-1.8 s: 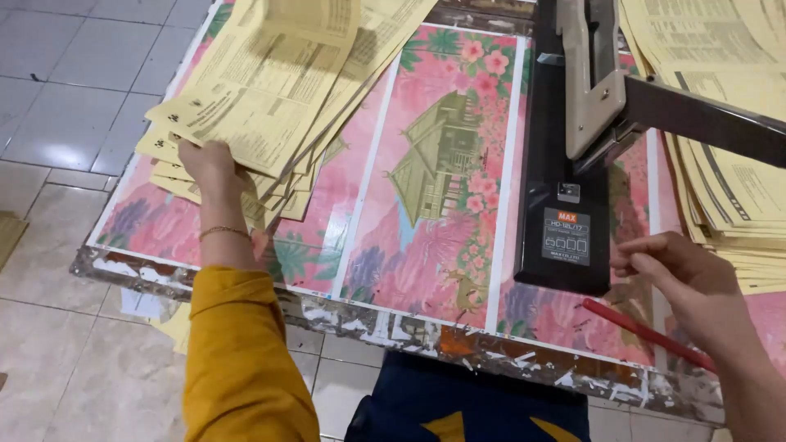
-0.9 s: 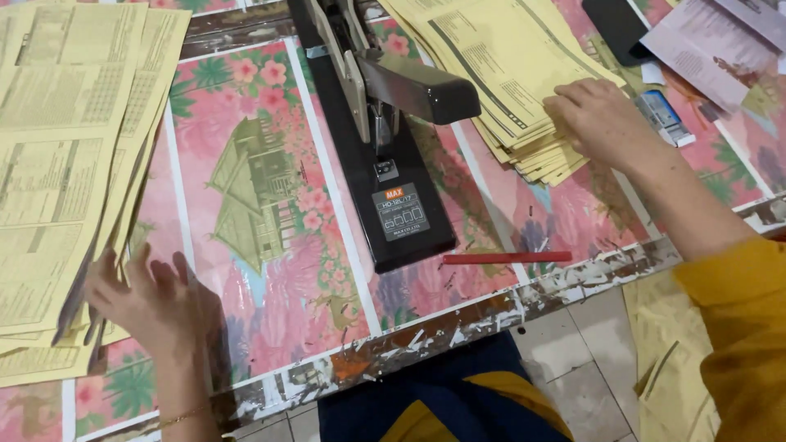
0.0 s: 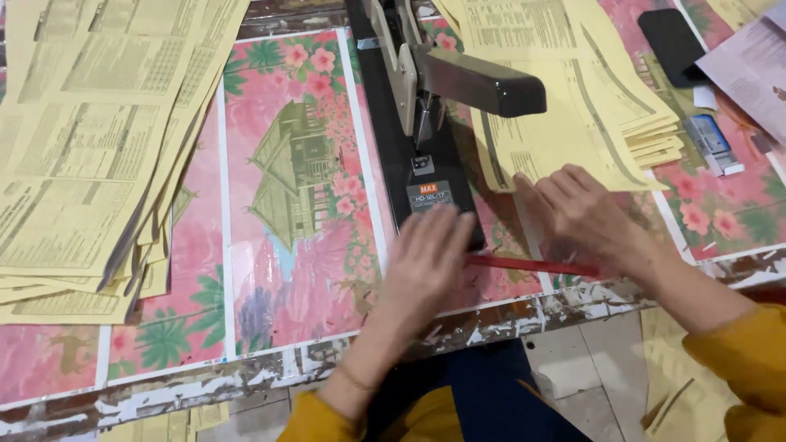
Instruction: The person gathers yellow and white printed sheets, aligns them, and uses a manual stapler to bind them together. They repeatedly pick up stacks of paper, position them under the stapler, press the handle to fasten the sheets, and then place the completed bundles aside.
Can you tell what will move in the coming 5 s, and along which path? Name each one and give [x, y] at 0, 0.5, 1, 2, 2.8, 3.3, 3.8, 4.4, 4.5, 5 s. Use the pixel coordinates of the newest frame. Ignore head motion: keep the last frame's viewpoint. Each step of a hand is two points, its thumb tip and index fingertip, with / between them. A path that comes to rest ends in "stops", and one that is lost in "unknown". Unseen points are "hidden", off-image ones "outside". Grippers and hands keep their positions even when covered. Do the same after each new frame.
yellow cover with white inner sheets: [528, 55] [517, 117] [398, 197] [256, 239] [116, 166] [184, 169] [186, 184] [171, 189] [167, 188] [207, 168]
flat red stick: [532, 265] [532, 265] [532, 265] [532, 265] [532, 265] [507, 289] [479, 315] [400, 315] [436, 303] [468, 310]
left hand: [459, 245]/[475, 217] [420, 245]/[454, 232] [191, 342]/[200, 321] outside/[74, 419] [66, 400]/[23, 404] [283, 328]/[279, 297] [281, 341]/[279, 310] [279, 357]/[272, 324] [228, 357]/[211, 324] [190, 251]/[138, 237]
right hand: [540, 219]/[524, 187] [649, 207]/[683, 108] [419, 192]/[444, 176] [247, 243]/[213, 233] unknown

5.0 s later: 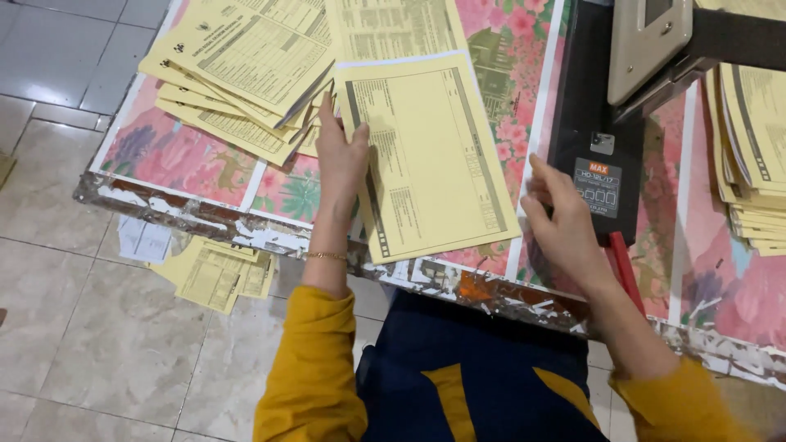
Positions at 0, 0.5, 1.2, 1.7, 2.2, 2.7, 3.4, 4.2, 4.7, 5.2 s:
yellow cover with white inner sheets: [403, 59] [426, 58] [429, 63] [428, 61] [431, 59] [427, 60] [430, 62] [433, 57] [428, 62] [434, 55]
left hand: [365, 128]/[327, 95] [389, 136]/[347, 93] [426, 263]/[425, 223] [403, 227]/[372, 187] [398, 225]/[401, 201] [398, 212]/[378, 161] [410, 66]/[392, 65] [384, 116]/[362, 89] [387, 143]/[363, 100] [383, 148]/[375, 114]
right hand: [524, 203]/[528, 162] [501, 187]/[509, 147] [453, 284]/[451, 256] [492, 252]/[505, 232] [493, 256]/[505, 234] [495, 256]/[505, 233] [493, 246]/[503, 221] [517, 132]/[513, 97] [498, 156]/[504, 109] [496, 158]/[508, 106]

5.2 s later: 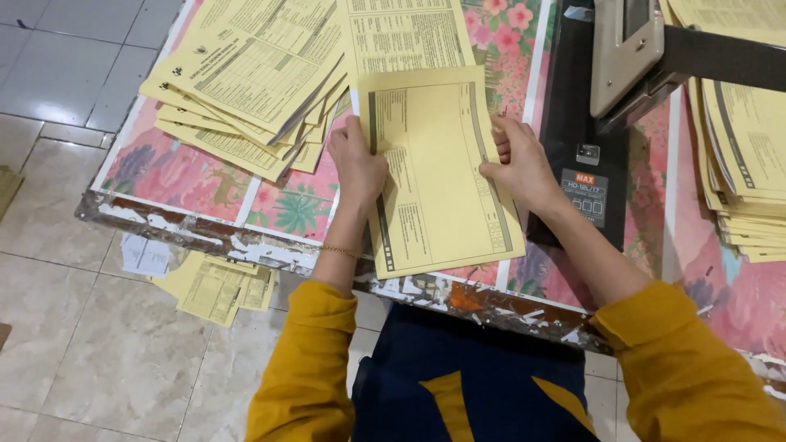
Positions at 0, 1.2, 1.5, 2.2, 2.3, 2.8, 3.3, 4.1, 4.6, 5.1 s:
yellow cover with white inner sheets: [420, 74] [415, 82] [412, 85] [402, 115] [400, 118] [418, 132] [422, 131] [425, 136] [424, 146] [402, 171]
left hand: [373, 162]/[365, 130] [385, 161]/[380, 143] [370, 166]/[341, 119] [432, 297]/[389, 254] [439, 301]/[391, 264] [405, 304]/[392, 297] [395, 316]/[389, 299] [355, 325]/[353, 320] [381, 301]/[336, 276] [306, 394]/[283, 370]
right hand: [483, 171]/[493, 120] [475, 144]/[449, 108] [459, 249]/[457, 217] [472, 278]/[466, 242] [480, 280]/[473, 246] [499, 295]/[487, 263] [492, 294]/[478, 269] [443, 278]/[427, 265] [418, 284]/[381, 270] [393, 312]/[362, 283]

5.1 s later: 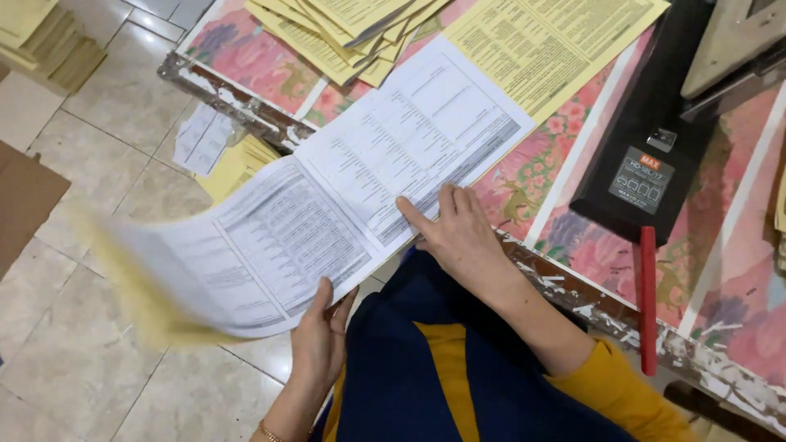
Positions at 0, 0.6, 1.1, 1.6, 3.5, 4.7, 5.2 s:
yellow cover with white inner sheets: [473, 98] [468, 101] [425, 144] [391, 164] [473, 113] [600, 130] [585, 145]
left hand: [327, 279]/[308, 259] [382, 212]/[375, 201] [428, 214]/[418, 209] [399, 210]/[401, 219] [377, 260]/[378, 239] unknown
right hand: [421, 239]/[402, 198] [429, 236]/[414, 199] [459, 236]/[467, 216] unknown

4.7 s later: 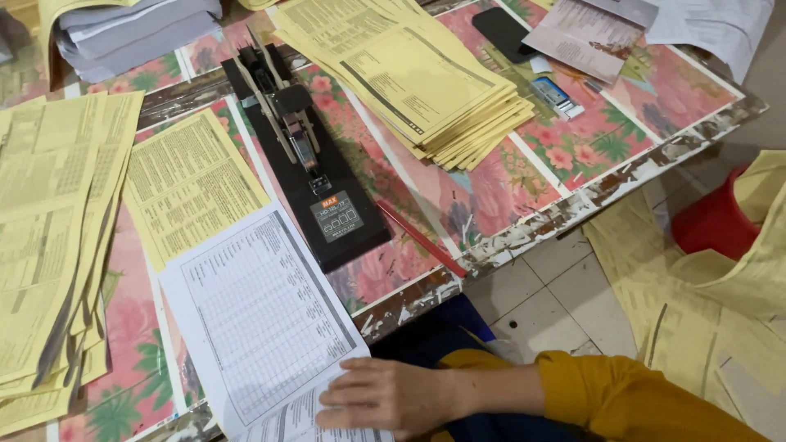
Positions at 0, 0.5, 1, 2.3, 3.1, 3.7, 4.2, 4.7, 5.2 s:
yellow cover with white inner sheets: [233, 264] [225, 290] [216, 320] [136, 213] [135, 203] [140, 198] [135, 202] [114, 217] [149, 232]

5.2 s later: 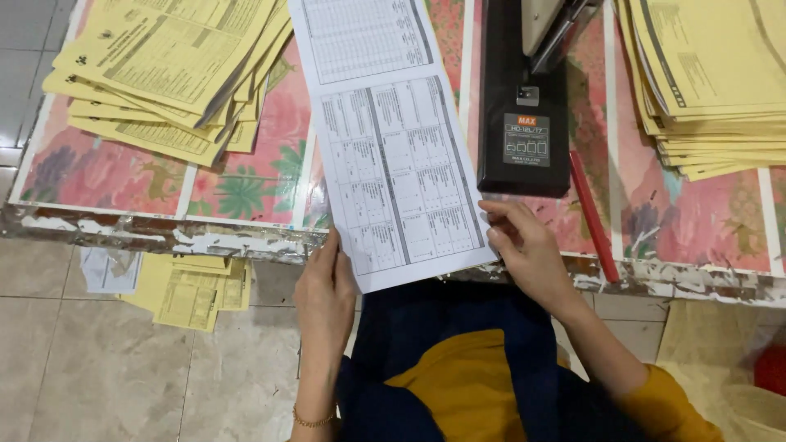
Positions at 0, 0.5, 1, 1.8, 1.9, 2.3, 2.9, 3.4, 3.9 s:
yellow cover with white inner sheets: [371, 43] [367, 63] [370, 61] [362, 68] [360, 73] [355, 92] [348, 96] [349, 87] [354, 56]
left hand: [342, 255]/[331, 229] [346, 281]/[338, 247] [370, 294]/[330, 248] [338, 301]/[322, 268] [343, 308]/[317, 269] [358, 313]/[318, 271] [357, 312]/[317, 267] [352, 300]/[312, 257] [312, 200]/[312, 175]
right hand: [484, 231]/[474, 205] [485, 236]/[474, 209] [475, 259]/[465, 231] [412, 155]/[400, 132] [408, 159]/[397, 141] [388, 305]/[366, 269] [387, 310]/[376, 267] [382, 305]/[370, 273] [394, 279]/[376, 263]

